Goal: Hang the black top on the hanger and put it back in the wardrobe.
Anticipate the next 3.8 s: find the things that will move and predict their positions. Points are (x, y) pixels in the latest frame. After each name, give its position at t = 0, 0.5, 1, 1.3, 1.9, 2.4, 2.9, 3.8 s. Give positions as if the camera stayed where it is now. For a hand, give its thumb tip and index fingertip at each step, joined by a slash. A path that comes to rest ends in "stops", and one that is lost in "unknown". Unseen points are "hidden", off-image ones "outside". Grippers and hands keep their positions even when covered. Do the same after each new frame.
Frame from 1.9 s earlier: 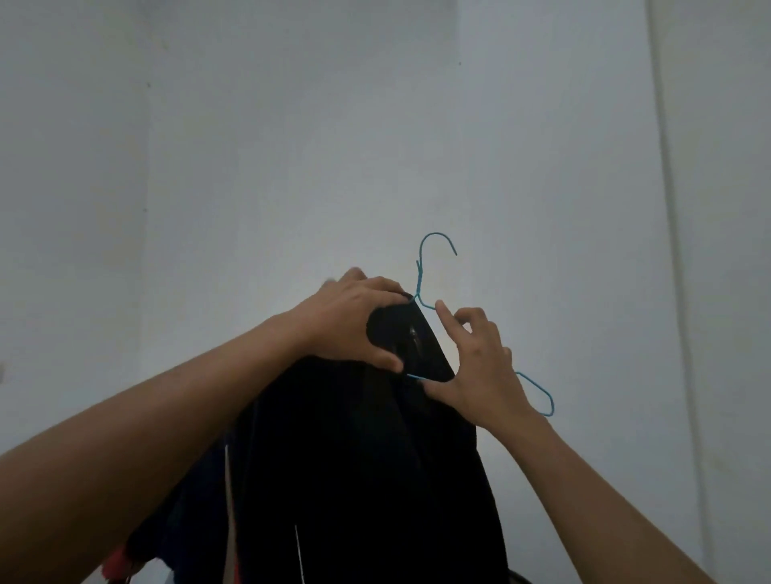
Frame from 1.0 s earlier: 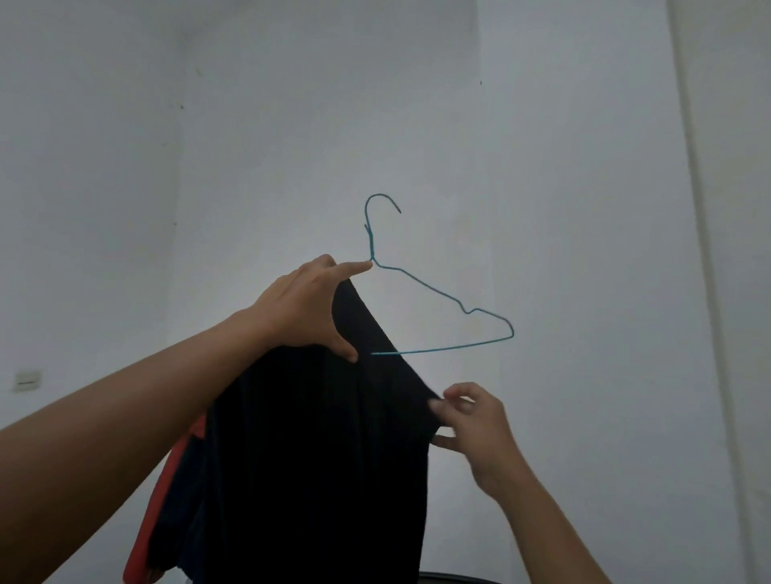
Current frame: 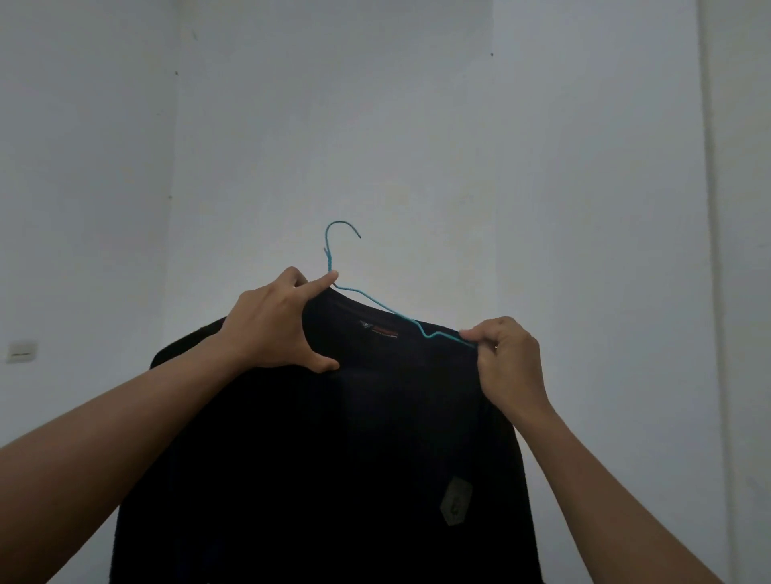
black long-sleeved top: (331, 458) (349, 456) (396, 453) (409, 449) (414, 442) (425, 470) (419, 496) (442, 568)
teal wire hanger: (336, 287) (374, 284) (391, 282) (397, 276) (421, 263) (415, 271) (441, 292) (424, 250)
left hand: (341, 368)/(333, 270) (375, 366)/(372, 265) (393, 336)/(391, 264) (379, 295)/(385, 274) (342, 258)/(346, 260) (398, 392)/(384, 269) (395, 400)/(405, 285) (382, 419)/(382, 250)
right hand: (486, 340)/(462, 332) (408, 315)/(399, 310) (416, 374)/(429, 288) (427, 383)/(435, 283) (456, 356)/(466, 273) (462, 371)/(466, 275) (502, 321)/(515, 328) (506, 452)/(513, 284)

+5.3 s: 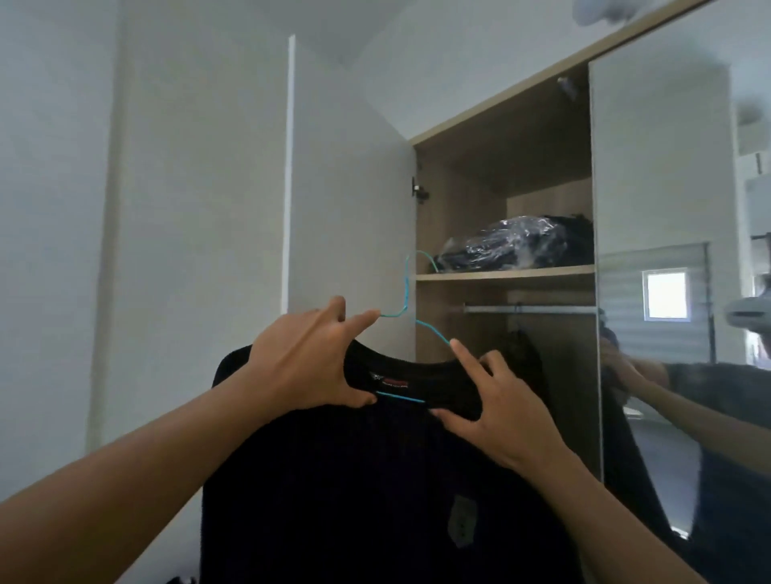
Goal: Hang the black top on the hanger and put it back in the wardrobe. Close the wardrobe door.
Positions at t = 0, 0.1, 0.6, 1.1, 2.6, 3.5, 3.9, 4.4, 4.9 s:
black long-sleeved top: (373, 482) (416, 474) (387, 396) (421, 379) (465, 377) (441, 374) (441, 374) hidden hidden
teal wire hanger: (407, 313) (432, 319) (427, 310) (444, 314) hidden (468, 320) hidden hidden hidden
brown batik shirt on a blue hanger: (525, 367) (525, 367) (525, 367) (525, 367) (525, 367) (475, 375) (462, 378) (477, 403) (477, 403)
left hand: (381, 400)/(377, 304) (412, 396)/(409, 309) (406, 349)/(416, 297) (428, 345)/(427, 317) (490, 351)/(485, 308) (455, 369)/(468, 342) (435, 365)/(453, 333) (429, 367)/(439, 326) (338, 379)/(292, 276)
right hand: (433, 410)/(454, 339) (456, 408)/(477, 344) (420, 366)/(443, 336) (442, 361)/(461, 338) (511, 314)/(516, 294) (474, 357)/(486, 327) (458, 349)/(472, 324) (444, 343)/(459, 314) (332, 341)/(339, 300)

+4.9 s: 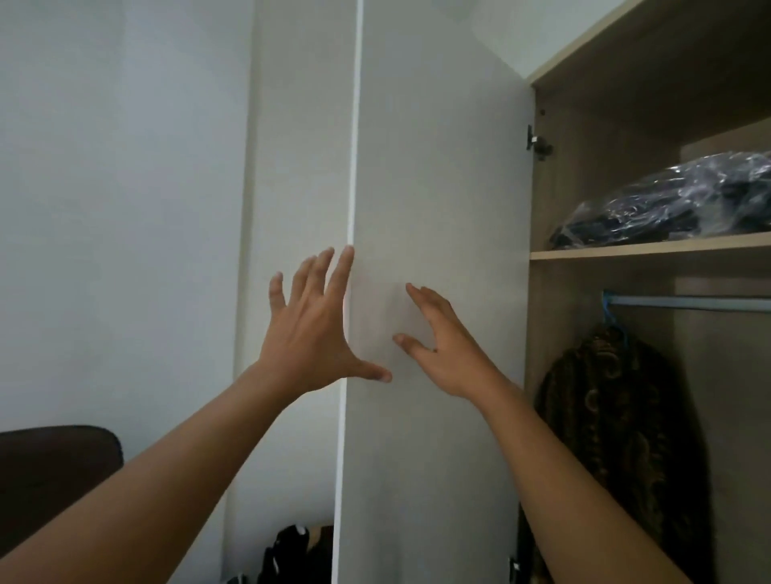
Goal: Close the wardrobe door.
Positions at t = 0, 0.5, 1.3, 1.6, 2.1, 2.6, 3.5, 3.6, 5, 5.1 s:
white wardrobe door with left hinges: (436, 313) (479, 324) (650, 325) (645, 369) (643, 412) outside stops
left hand: (394, 380)/(346, 250) (447, 450)/(432, 283) (643, 434)/(659, 320) (598, 483)/(624, 373) (607, 486)/(622, 384) outside unknown
right hand: (396, 331)/(409, 281) (451, 277)/(476, 211) (745, 349)/outside (702, 491)/outside (722, 520)/outside outside unknown

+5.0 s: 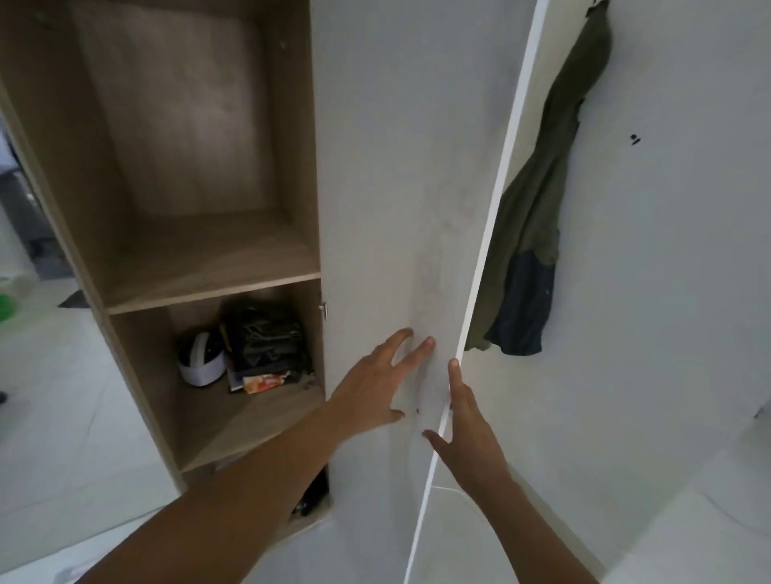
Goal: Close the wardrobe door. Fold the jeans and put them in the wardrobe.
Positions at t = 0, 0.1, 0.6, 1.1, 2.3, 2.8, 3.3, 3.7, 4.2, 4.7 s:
white wardrobe door with right hinges: (404, 265) (411, 262) (422, 266) (388, 327) hidden hidden hidden hidden hidden hidden
left hand: (417, 418)/(429, 337) (427, 408)/(443, 331) (440, 410)/(443, 330) outside/(151, 517) unknown
right hand: (410, 428)/(450, 363) (430, 411)/(472, 350) (452, 416)/(486, 367) (248, 561)/(265, 499) unknown

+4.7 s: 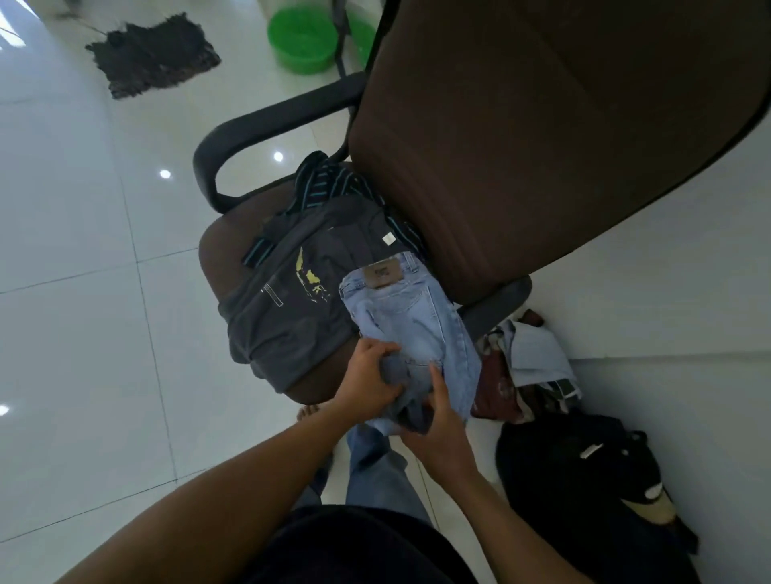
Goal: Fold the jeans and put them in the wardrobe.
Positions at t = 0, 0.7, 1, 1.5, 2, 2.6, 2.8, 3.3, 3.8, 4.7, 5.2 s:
light blue jeans: (412, 331) (400, 346) (399, 345) (407, 359) (399, 347) (521, 307) (746, 283) hidden hidden hidden hidden
left hand: (401, 388)/(396, 351) (387, 341)/(368, 321) (404, 311)/(383, 295) (404, 309)/(396, 260) (408, 320)/(404, 286) (557, 155)/outside unknown
right hand: (390, 418)/(432, 361) (411, 322)/(437, 289) (410, 325)/(411, 280) (443, 308)/(426, 297) (431, 316)/(437, 304) outside unknown

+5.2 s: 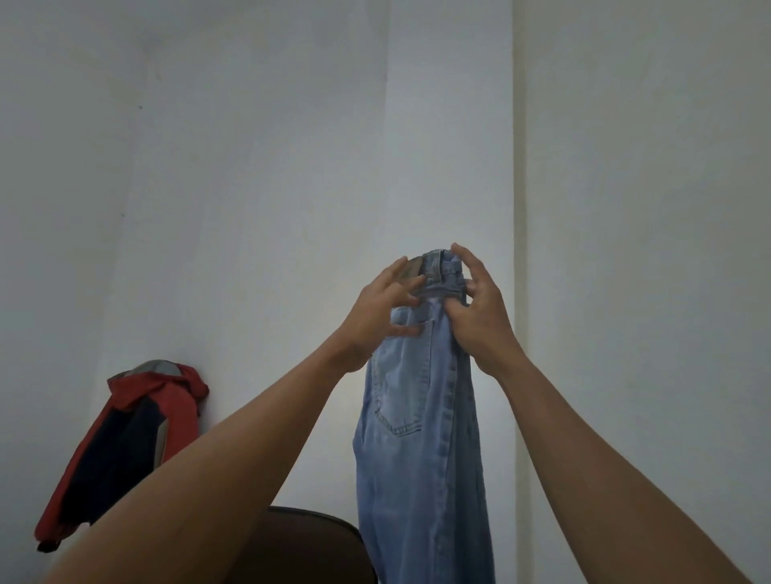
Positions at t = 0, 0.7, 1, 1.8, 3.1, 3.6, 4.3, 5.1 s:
light blue jeans: (424, 415) (451, 403) (449, 376) (442, 373) (438, 418) (425, 437) (386, 460) (383, 471)
left hand: (415, 288)/(419, 268) (417, 327)/(416, 295) (429, 301)/(422, 253) (429, 277)/(411, 232) (391, 376)/(340, 318) (377, 364)/(372, 319) (358, 359)/(330, 286) (359, 383)/(336, 304)
right hand: (448, 299)/(446, 248) (499, 263)/(485, 245) (503, 257)/(503, 230) (481, 402)/(500, 355) (462, 319)/(473, 288) (454, 341)/(463, 316) (433, 380)/(454, 326) (441, 359)/(453, 327)

